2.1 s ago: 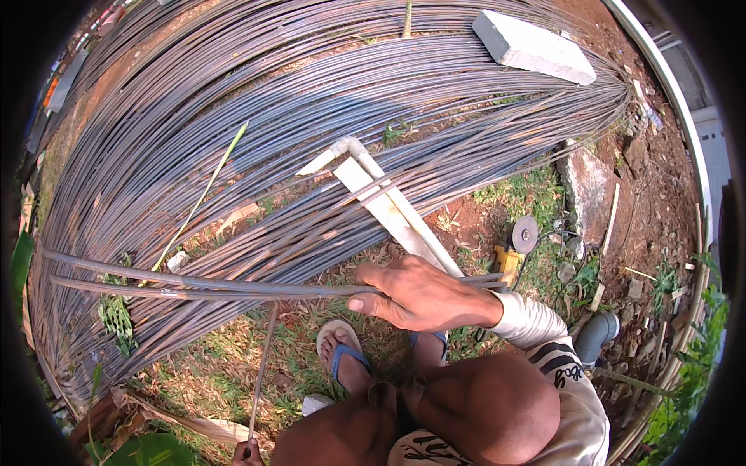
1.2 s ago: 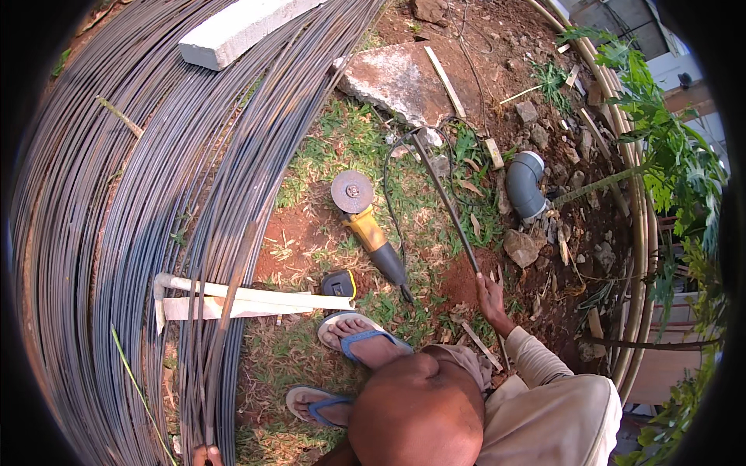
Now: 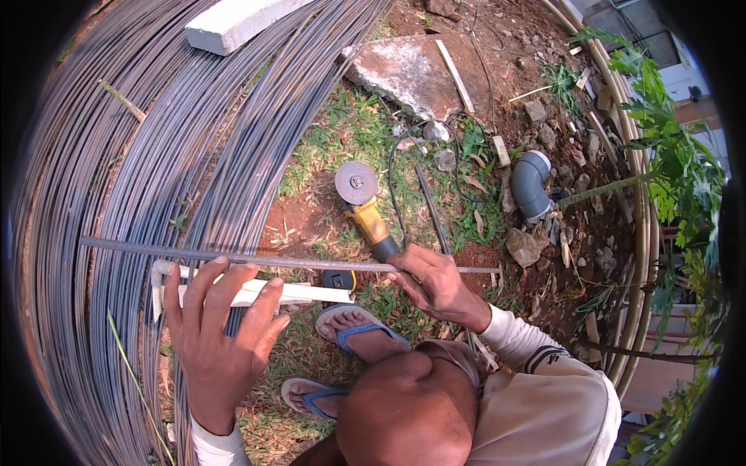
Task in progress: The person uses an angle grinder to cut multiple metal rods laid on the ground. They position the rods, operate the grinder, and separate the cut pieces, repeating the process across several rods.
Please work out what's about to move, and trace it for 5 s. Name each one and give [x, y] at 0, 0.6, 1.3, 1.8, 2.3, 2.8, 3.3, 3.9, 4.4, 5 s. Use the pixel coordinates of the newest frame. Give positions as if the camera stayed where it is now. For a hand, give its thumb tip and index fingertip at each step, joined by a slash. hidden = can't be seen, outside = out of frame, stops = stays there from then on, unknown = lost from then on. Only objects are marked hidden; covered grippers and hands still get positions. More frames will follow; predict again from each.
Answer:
single short metal rod: [297, 263] [396, 176] [223, 290] [484, 155] [455, 119] [213, 254] [93, 424] [89, 371] [45, 345] [99, 245]
left hand: [266, 320]/[255, 289] [160, 329]/[150, 320] [121, 397]/[103, 351] unknown
right hand: [394, 278]/[394, 265] [442, 249]/[449, 263] [346, 318]/[366, 312] [604, 266]/[587, 287] [623, 281]/[590, 358] [86, 392]/[91, 434] unknown

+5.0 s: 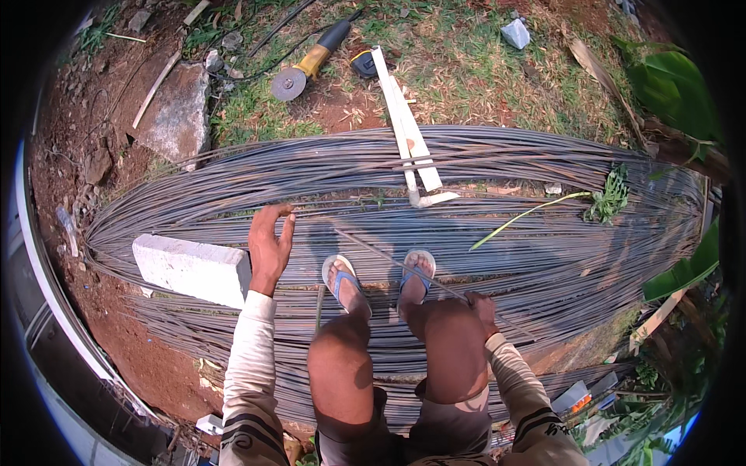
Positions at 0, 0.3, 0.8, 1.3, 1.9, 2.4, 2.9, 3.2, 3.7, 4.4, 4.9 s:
pair of long metal rods: [455, 162] [455, 162] [455, 162] [435, 162] [475, 173] [477, 171] [468, 186] [463, 177] [449, 177] [399, 182] [381, 181]
flat wooden slat: [416, 140] [416, 140] [416, 140] [484, 207] [505, 242] stops
left hand: [292, 219]/[288, 210] [341, 178]/[338, 163] [334, 179]/[328, 167] [336, 176]/[330, 167] [298, 177]/[287, 176] [307, 205]/[292, 211] [250, 221]/[241, 219] [259, 209]/[250, 204] [260, 212]/[249, 217] [285, 208]/[273, 207] [267, 281]/[258, 281]
right hand: [458, 298]/[466, 303] [445, 257]/[451, 252] [443, 180]/[448, 176] [496, 251]/[494, 257] [543, 170]/[530, 163] [562, 160]/[551, 155] [532, 172]/[521, 166] [517, 162]/[506, 158] [521, 157]/[508, 161] [487, 188]/[491, 182] [407, 217]/[410, 215]

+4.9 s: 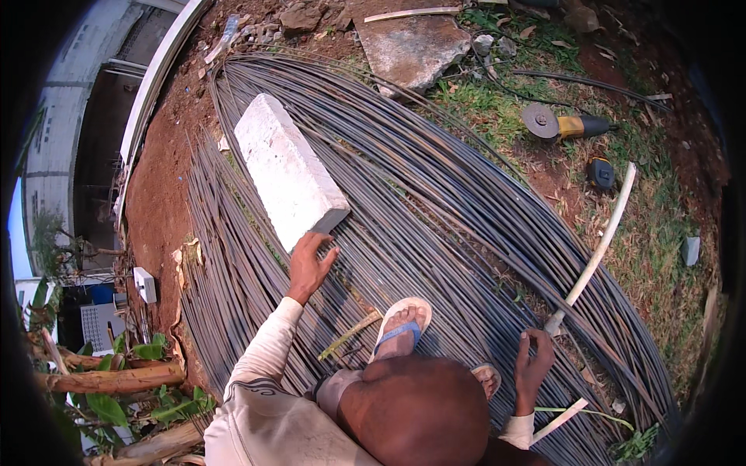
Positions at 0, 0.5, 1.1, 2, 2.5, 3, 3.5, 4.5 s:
pair of long metal rods: [530, 280] [530, 280] [530, 280] [530, 280] [530, 280] [530, 280] [550, 297] [563, 315]
white PVC pipe with elbow: [601, 248] [601, 248] [601, 248] [601, 248] [601, 248] [601, 248] [601, 248] [558, 341]
white concrete block: [289, 172] [289, 172] [289, 172] [289, 172] [289, 172] [289, 171] [304, 164] [304, 164]
left hand: [339, 254]/[331, 244] [350, 334]/[336, 337] [340, 337]/[328, 333] [392, 259]/[393, 245] [267, 189]/[263, 199] [273, 175]/[257, 168] [434, 221]/[443, 204] [456, 209]/[445, 200]
right hand: [527, 333]/[528, 333] [493, 338]/[496, 335] [500, 333]/[502, 330] [478, 343]/[484, 339] [476, 314]/[482, 312] [427, 318]/[431, 320] [550, 416]/[560, 421] [485, 388]/[501, 390]

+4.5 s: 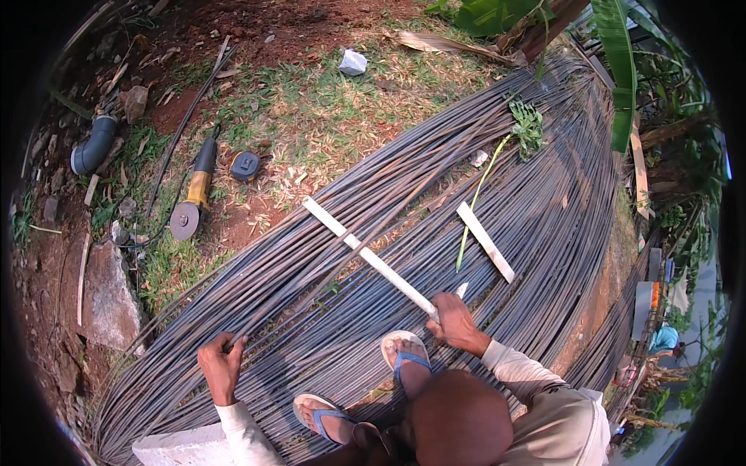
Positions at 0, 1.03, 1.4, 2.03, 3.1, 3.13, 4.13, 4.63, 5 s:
pair of long metal rods: [356, 247] [358, 269] [320, 304] [313, 306] [313, 306] [313, 306] [347, 208] [328, 171] [353, 201]
white PVC pipe with elbow: [375, 262] [450, 337] [452, 315] stops
white concrete block: [186, 449] [186, 449] [186, 449] [208, 453] [230, 439] [232, 438] [318, 364] [342, 275] [342, 275]
left hand: [241, 337]/[234, 343] [279, 368]/[269, 365] [259, 384]/[246, 377] outside [288, 459]/[298, 458] [294, 458]/[304, 463] [284, 269]/[276, 249] [257, 249]/[243, 231] [104, 406]/[56, 370]
right hand: [426, 319]/[431, 304] [502, 378]/[507, 370] [471, 348]/[473, 338] [255, 433]/[244, 407] [273, 418]/[259, 376] [279, 415]/[265, 372] [351, 324]/[346, 274] [440, 161]/[443, 133] [416, 331]/[416, 320]

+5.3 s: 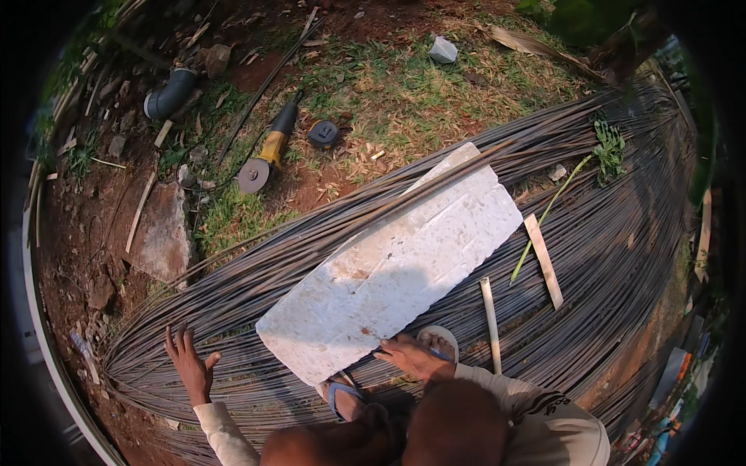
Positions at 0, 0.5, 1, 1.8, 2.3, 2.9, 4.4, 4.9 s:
pair of long metal rods: [420, 190] [420, 190] [436, 168] [439, 130] [440, 214] stops
white concrete block: [390, 263] [386, 258] [383, 258] [468, 228] [468, 204] stops
left hand: [222, 352]/[191, 332] [305, 281]/[271, 239] [413, 197]/[395, 188] [408, 173]/[390, 164] [381, 212]/[370, 162] [402, 359]/[398, 344] [237, 159]/[228, 149] [241, 152]/[238, 152]
right hand: [382, 341]/[376, 337] [343, 364]/[336, 358] [345, 337]/[344, 324] [518, 243]/[489, 241] [544, 280]/[553, 265] [491, 360]/[501, 354] [483, 252]/[491, 223] [477, 253]/[486, 223]

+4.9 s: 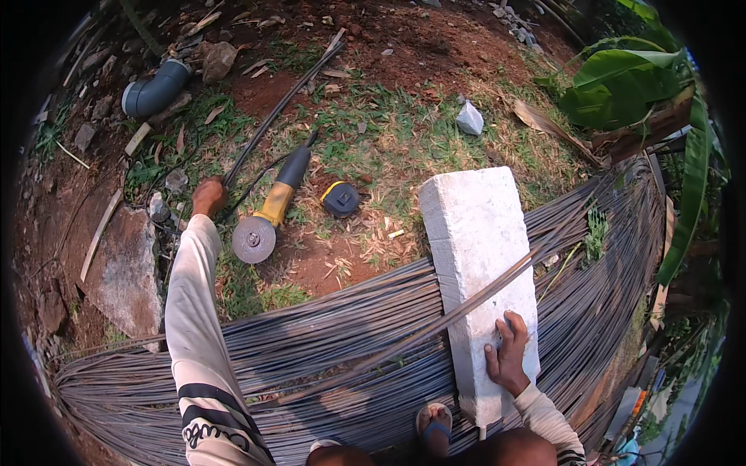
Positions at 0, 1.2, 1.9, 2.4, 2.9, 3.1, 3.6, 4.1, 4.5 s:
pair of short cut metal rods: [277, 111] [258, 148] [258, 148] [258, 148] [258, 148] [258, 148] [258, 148] hidden hidden
left hand: [225, 186]/[221, 184] [337, 149]/[332, 142] [465, 330]/[487, 315] [304, 352]/[306, 336] [158, 450]/[162, 449] [191, 461]/[196, 462] outside [388, 429]/[394, 417] [395, 414]/[395, 404]
right hand: [487, 346]/[499, 320] [468, 351]/[478, 327] [483, 354]/[491, 348] [500, 351]/[500, 343] [522, 324]/[514, 321] [529, 316]/[519, 313] [523, 317]/[519, 315] [517, 407]/[514, 407] [502, 406]/[480, 403]

